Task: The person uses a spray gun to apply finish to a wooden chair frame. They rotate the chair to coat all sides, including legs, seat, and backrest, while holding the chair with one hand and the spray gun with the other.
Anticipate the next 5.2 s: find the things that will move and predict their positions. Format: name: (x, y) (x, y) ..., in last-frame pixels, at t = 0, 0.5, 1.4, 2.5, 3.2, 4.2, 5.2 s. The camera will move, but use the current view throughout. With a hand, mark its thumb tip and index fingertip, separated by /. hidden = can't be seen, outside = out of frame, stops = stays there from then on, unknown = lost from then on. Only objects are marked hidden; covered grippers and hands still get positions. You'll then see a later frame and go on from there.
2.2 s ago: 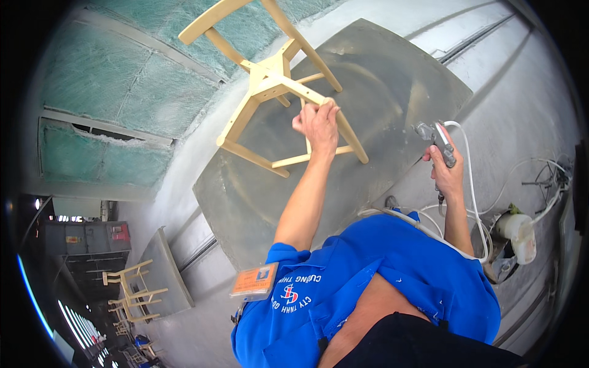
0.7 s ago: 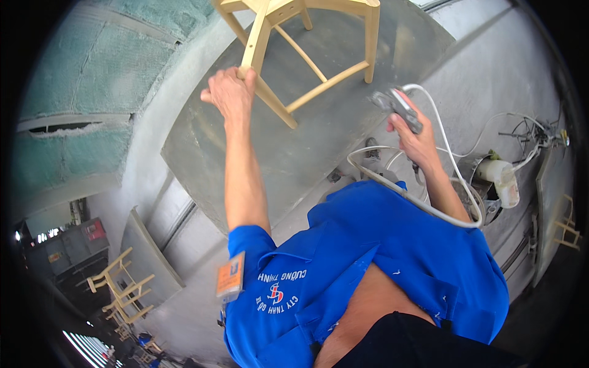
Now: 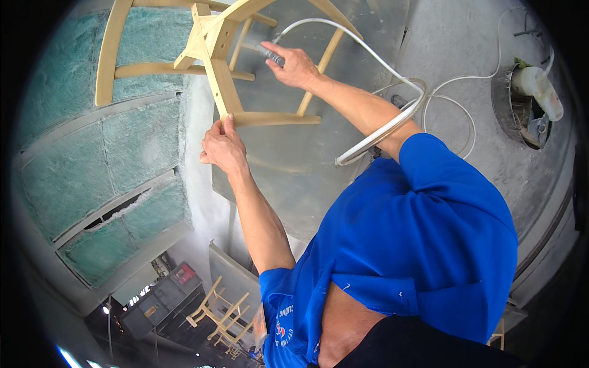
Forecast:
light wooden chair frame: (214, 41) (215, 34) (220, 30) (223, 22) (224, 23) (226, 26) (226, 18)
metal spray gun: (271, 55) (318, 57) (297, 59) (330, 30) (312, 31) (457, 77) (484, 48)
white spray hose: (385, 132) (402, 147) (364, 122) (369, 141) (385, 151) (477, 212) (506, 139)
left hand: (230, 117)/(223, 124) (236, 114)/(222, 120) (237, 114)/(223, 120) (237, 112)/(224, 120) (249, 106)/(234, 114) (257, 90)/(242, 97) (249, 100)/(239, 112)
right hand: (268, 62)/(261, 45) (310, 63)/(309, 47) (291, 63)/(292, 50) (322, 24)/(317, 24) (301, 37)/(306, 23) (446, 86)/(443, 56) (481, 55)/(473, 32)

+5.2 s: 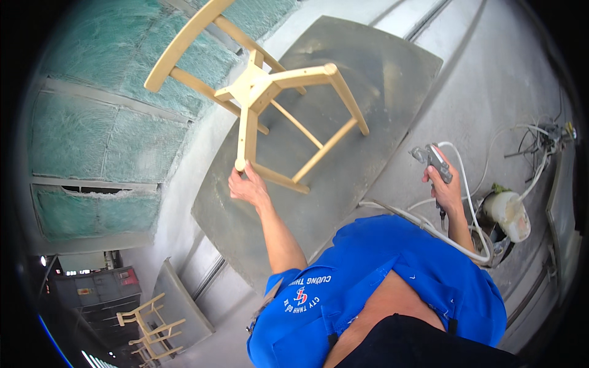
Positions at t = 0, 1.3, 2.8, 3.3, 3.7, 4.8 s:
light wooden chair frame: (256, 90) (240, 72) (225, 82) (215, 60) (216, 58) (231, 54)
metal spray gun: (435, 162) (361, 49) (383, 159) (339, 139) (355, 142) (417, 208)
white spray hose: (437, 235) (423, 120) (417, 217) (374, 207) (381, 210) (397, 269)
left hand: (248, 162)/(237, 167) (185, 145)/(185, 156) (183, 115)/(176, 131) (169, 91)/(157, 108) (168, 89)/(157, 106) (182, 81)/(175, 98)
right hand: (430, 168)/(432, 148) (357, 49)/(347, 45) (381, 163)/(376, 156) (335, 138)/(331, 139) (350, 143)/(353, 134) (412, 211)/(419, 201)

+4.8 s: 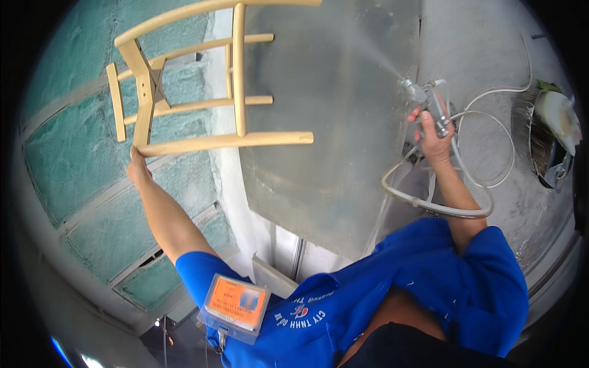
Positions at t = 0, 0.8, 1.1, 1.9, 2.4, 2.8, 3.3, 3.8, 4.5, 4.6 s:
light wooden chair frame: (155, 87) (148, 97) (150, 94) (176, 78) (175, 68) stops
metal spray gun: (431, 103) (411, 106) (422, 128) (456, 55) (428, 18) (466, 12) outside outside outside outside
white spray hose: (437, 208) (478, 157) (487, 168) (490, 180) (457, 210) (477, 138) (488, 14) hidden hidden hidden
left hand: (132, 146)/(140, 159) (127, 156)/(134, 164) (135, 155)/(142, 168) (204, 149)/(212, 168) (295, 129)/(270, 129) (400, 170)/(395, 165) (416, 89)/(411, 86) (432, 38)/(427, 28) outside outside
right hand: (424, 112)/(429, 90) (416, 119)/(389, 100) (433, 131)/(407, 127) (451, 61)/(438, 40) (429, 29)/(411, 16) (459, 8)/(457, 12) outside outside outside outside

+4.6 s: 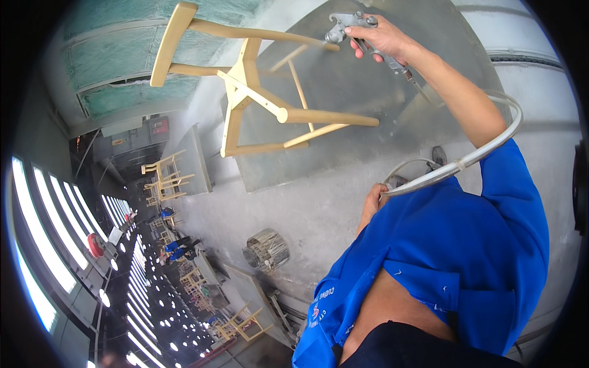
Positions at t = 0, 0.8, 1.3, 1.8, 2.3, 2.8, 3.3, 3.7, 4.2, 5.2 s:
metal spray gun: (354, 27) (384, 47) (433, 165) (390, 208) (356, 220) (317, 216) (317, 200) (343, 179) (321, 194) (285, 201)
white spray hose: (456, 167) (409, 148) (383, 224) (342, 248) (322, 259) (308, 257) (308, 256) (323, 237) (305, 244) (277, 246)
left hand: (390, 194)/(388, 194) (361, 195)/(360, 195) (328, 207)/(327, 204) (309, 213)/(308, 209) (297, 226)/(298, 222) (289, 222)/(289, 220) (283, 222)/(283, 221) (279, 228)/(278, 227) (273, 215)/(273, 214) (253, 209)/(254, 206)
right hand: (347, 27)/(348, 33) (376, 42)/(376, 45) (431, 158)/(429, 159) (389, 212)/(391, 199) (349, 225)/(361, 208) (311, 220)/(317, 200) (311, 202)/(316, 186) (338, 177)/(340, 175) (315, 194)/(323, 184) (287, 206)/(281, 192)

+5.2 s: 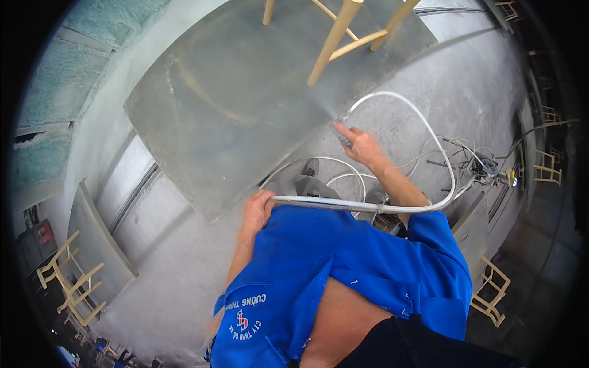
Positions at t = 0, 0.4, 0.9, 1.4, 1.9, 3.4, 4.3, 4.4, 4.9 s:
metal spray gun: (343, 134) (349, 121) (297, 83) (291, 96) (297, 31) outside (375, 69) (398, 76) (351, 16)
white spray hose: (368, 207) (348, 226) (319, 225) (295, 193) (258, 162) (228, 142) (325, 210) (354, 211) (422, 201)
left hand: (273, 201)/(273, 195) (262, 193)/(260, 188) (243, 196)/(242, 192) (220, 207)/(219, 202) (203, 202)/(203, 200) (195, 185)/(195, 181) (252, 170)/(252, 162) (281, 166)/(283, 158) (339, 163)/(342, 153)
right hand: (344, 144)/(334, 124) (348, 133)/(340, 107) (302, 99)/(285, 71) (288, 102)/(290, 83) (286, 34)/(303, 21) outside (356, 65)/(386, 46) (380, 76)/(407, 54) (354, 43)/outside

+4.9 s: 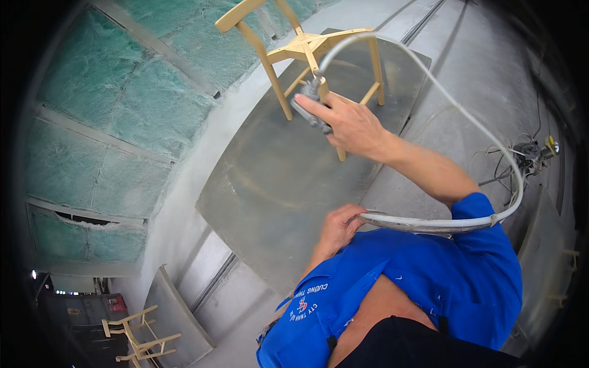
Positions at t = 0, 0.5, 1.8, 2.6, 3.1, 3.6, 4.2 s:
metal spray gun: (311, 106) (254, 96) (209, 115) outside outside outside outside
white spray hose: (442, 224) (414, 264) (368, 245) (396, 97) (460, 100) (448, 105) (459, 71)
left hand: (365, 219)/(364, 210) (319, 229)/(318, 224) (304, 234)/(302, 226) (338, 191)/(333, 186) (379, 168)/(374, 162) (375, 184)/(371, 177) (409, 142)/(405, 134)
right hand: (327, 122)/(300, 97) (272, 113)/(255, 104) (213, 123)/(199, 118) outside outside outside outside

